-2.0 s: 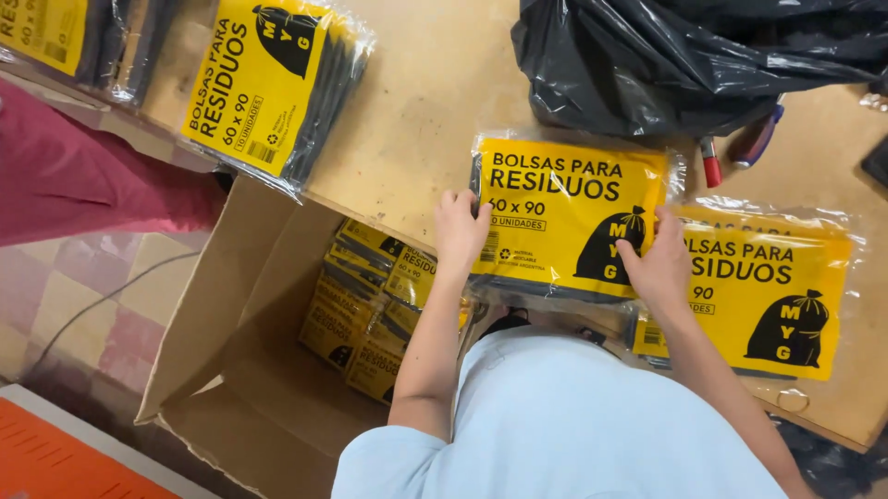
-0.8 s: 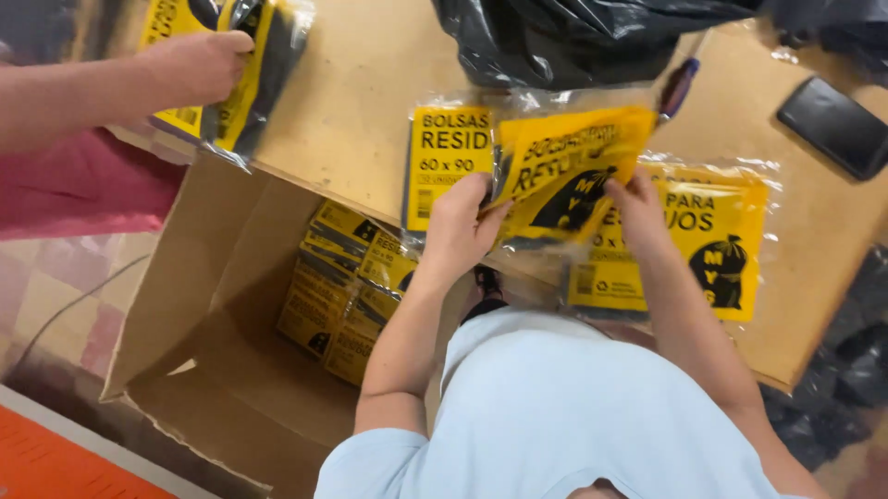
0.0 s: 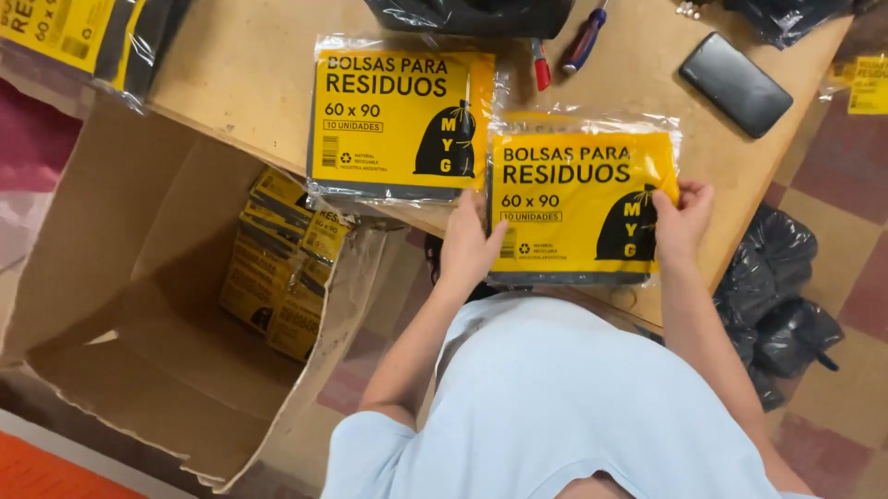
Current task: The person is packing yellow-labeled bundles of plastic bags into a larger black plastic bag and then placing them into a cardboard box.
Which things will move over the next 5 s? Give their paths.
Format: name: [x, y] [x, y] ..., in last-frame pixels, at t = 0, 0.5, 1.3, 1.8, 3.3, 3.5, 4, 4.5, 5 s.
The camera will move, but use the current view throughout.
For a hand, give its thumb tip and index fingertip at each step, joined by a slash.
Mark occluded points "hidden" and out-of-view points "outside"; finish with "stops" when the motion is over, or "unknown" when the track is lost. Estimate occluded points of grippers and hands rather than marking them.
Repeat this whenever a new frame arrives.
yellow-labeled pack of trash bags: [583, 201] [596, 222] [632, 231] [636, 215] [663, 203] [663, 203] [663, 203] [663, 203] hidden
yellow-labeled pack of trash bags: [402, 121] [402, 121] [402, 121] [402, 121] [422, 117] [429, 118] [401, 125] [562, 174] [615, 190]
left hand: [513, 223]/[475, 192] [527, 238]/[506, 219] [547, 224]/[540, 221] [551, 203]/[537, 201] [341, 123]/[332, 119] [350, 125]/[336, 114] [342, 116]/[327, 112] [482, 166]/[466, 154] [514, 143]/[501, 130]
right hand: [655, 194]/[682, 184] [674, 215]/[684, 209] [707, 238]/[718, 244] [692, 237]/[694, 229] [454, 164]/[473, 121] [441, 165]/[457, 130] [436, 172]/[441, 128] [644, 183]/[645, 188] [708, 186]/[732, 187]

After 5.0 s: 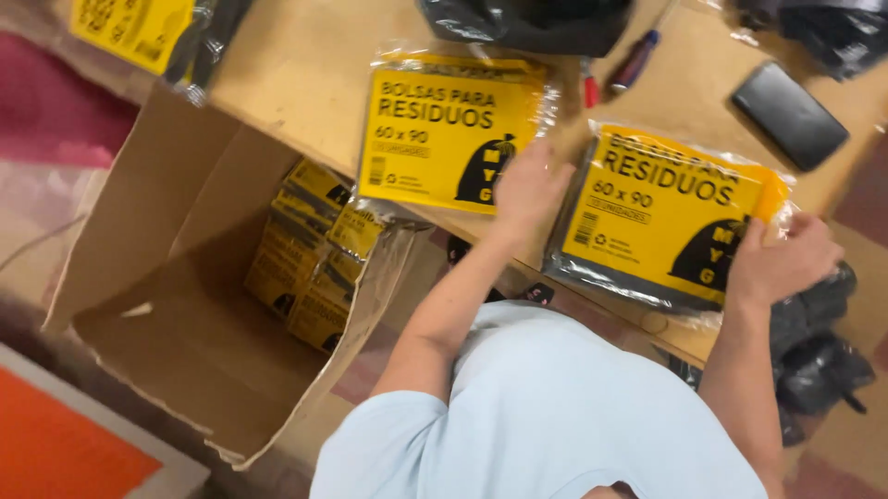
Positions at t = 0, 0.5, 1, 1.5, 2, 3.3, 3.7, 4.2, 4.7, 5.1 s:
yellow-labeled pack of trash bags: [669, 219] [627, 209] [627, 209] [627, 209] [627, 209] hidden hidden hidden hidden hidden
yellow-labeled pack of trash bags: [451, 141] [458, 138] [455, 123] [456, 128] [643, 121] [668, 235] hidden hidden hidden hidden
yellow-labeled pack of trash bags: hidden hidden hidden hidden [422, 146] [501, 152] [684, 222] [678, 215] hidden hidden
left hand: [569, 165]/[555, 150] [408, 128]/[401, 123] [405, 116]/[381, 108] [397, 119]/[399, 109] [551, 182]/[547, 156] [481, 164]/[486, 157] [591, 195]/[585, 200] [591, 206]/[579, 176] [510, 257]/[502, 236] [322, 336]/[323, 333]
right hand: [764, 222]/[792, 226] [502, 176]/[530, 144] [504, 155]/[524, 118] [513, 156]/[531, 120] [662, 145]/[671, 118] [633, 175]/[665, 136] [783, 209]/[789, 216] [742, 222]/[771, 199] unknown

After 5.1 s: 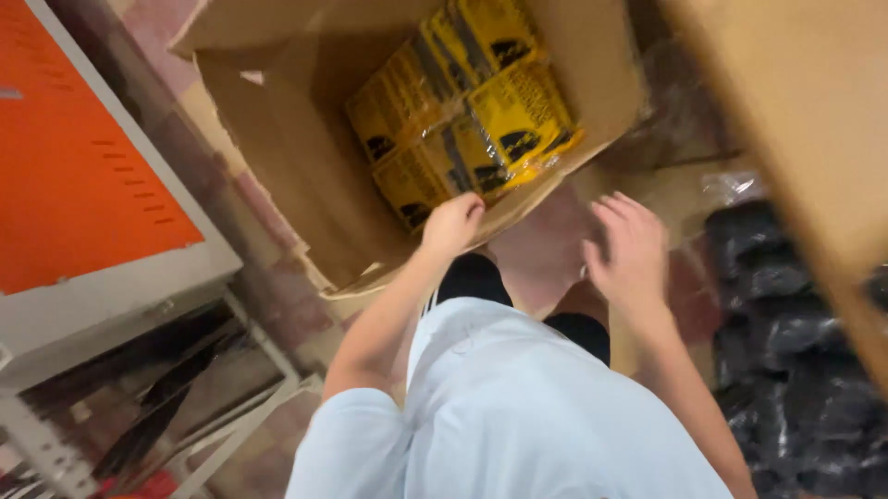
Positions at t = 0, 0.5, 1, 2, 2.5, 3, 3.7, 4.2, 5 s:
yellow-labeled pack of trash bags: [413, 184] [413, 184] [414, 183] [414, 173] [461, 152] [726, 333] outside outside hidden
large cardboard box: [409, 125] [399, 134] [421, 132] [402, 143] [411, 52] stops
left hand: [484, 213]/[484, 211] [422, 220]/[424, 217] [448, 216]/[457, 206] [450, 203]/[454, 192] [458, 237]/[476, 237] [626, 274]/[633, 200] outside outside outside
right hand: [591, 244]/[598, 208] [491, 229]/[500, 235] [492, 262]/[499, 241] [496, 213]/[490, 226] [493, 237]/[523, 192] [773, 414]/[782, 390] outside outside outside

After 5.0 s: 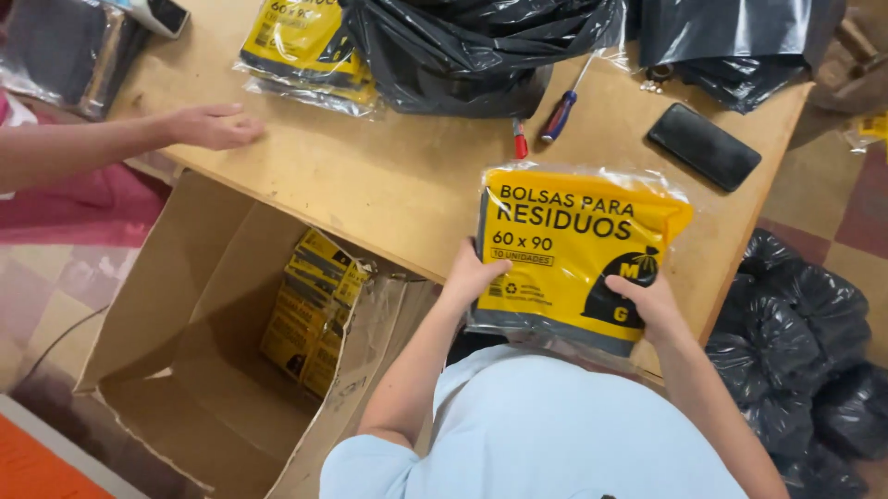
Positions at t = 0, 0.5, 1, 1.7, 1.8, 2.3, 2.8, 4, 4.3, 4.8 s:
stack of yellow-labeled packs: [576, 259] [558, 255] [558, 255] [558, 255] [558, 255] [558, 255] [547, 248] [503, 284] [495, 268] [489, 75]
large black plastic bag: [472, 53] [472, 53] [490, 40] [449, 19] [446, 27] [459, 37] stops
purple-handled screwdriver: [559, 114] [559, 114] [587, 104] [625, 104] stops
left hand: [526, 268]/[493, 249] [483, 210]/[463, 191] [452, 120]/[455, 96] [422, 84]/[417, 37] [410, 82]/[411, 30] [408, 76]/[398, 70] [507, 227]/[474, 235] [484, 287]/[478, 305] [462, 283]/[444, 278] [463, 36]/[457, 29]
right hand: [595, 275]/[623, 257] [557, 163]/[601, 139] [576, 129]/[585, 123] [467, 25]/[469, 22] [452, 32]/[466, 34] [563, 101]/[581, 77] [609, 241]/[621, 250] [473, 265]/[506, 245] [489, 243]/[496, 229] [499, 89]/[510, 88]

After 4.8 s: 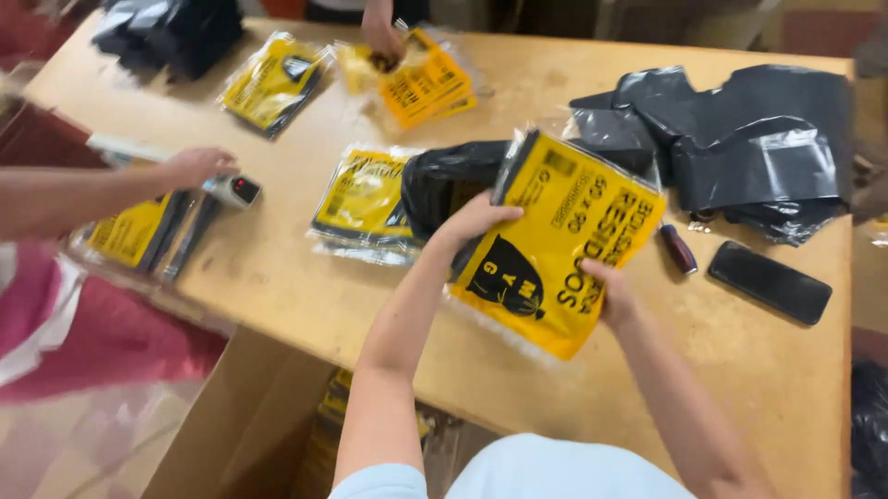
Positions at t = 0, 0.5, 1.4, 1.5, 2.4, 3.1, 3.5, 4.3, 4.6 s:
stack of yellow-labeled packs: [558, 243] [557, 263] [517, 197] [521, 200] [523, 198] [551, 238] [591, 358] [584, 367] [582, 360]
large black plastic bag: [455, 180] [541, 146] [508, 192] [511, 190] [522, 188] [547, 223] [576, 340] [584, 359] [579, 332]
left hand: [534, 215]/[519, 203] [530, 96]/[531, 106] [469, 272]/[469, 275] [488, 265]/[486, 269] [513, 169]/[523, 121] [470, 141]/[481, 143] [495, 285]/[489, 276] [477, 271]/[485, 267] [518, 252]/[521, 255]
right hand: [569, 254]/[573, 248] [569, 285]/[574, 280] [486, 206]/[488, 230] [481, 212]/[484, 237] [533, 256]/[537, 257] [621, 203]/[634, 244] [642, 302]/[666, 317] [521, 317]/[532, 299] [501, 316]/[524, 287]

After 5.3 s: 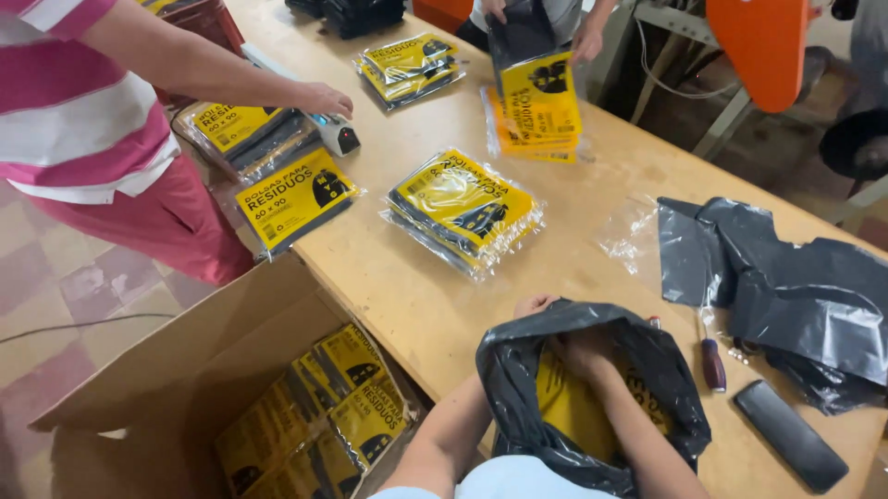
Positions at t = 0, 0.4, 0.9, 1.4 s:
stack of yellow-labeled packs: [590, 405] [586, 417] [599, 403] [605, 383]
large black plastic bag: [590, 395] [609, 421] [600, 424] [616, 420]
left hand: [562, 294]/[564, 303] [560, 369]/[552, 358] [471, 383]/[483, 392] [440, 340]/[455, 348]
right hand: [538, 330]/[553, 327] [544, 382]/[557, 363] outside outside

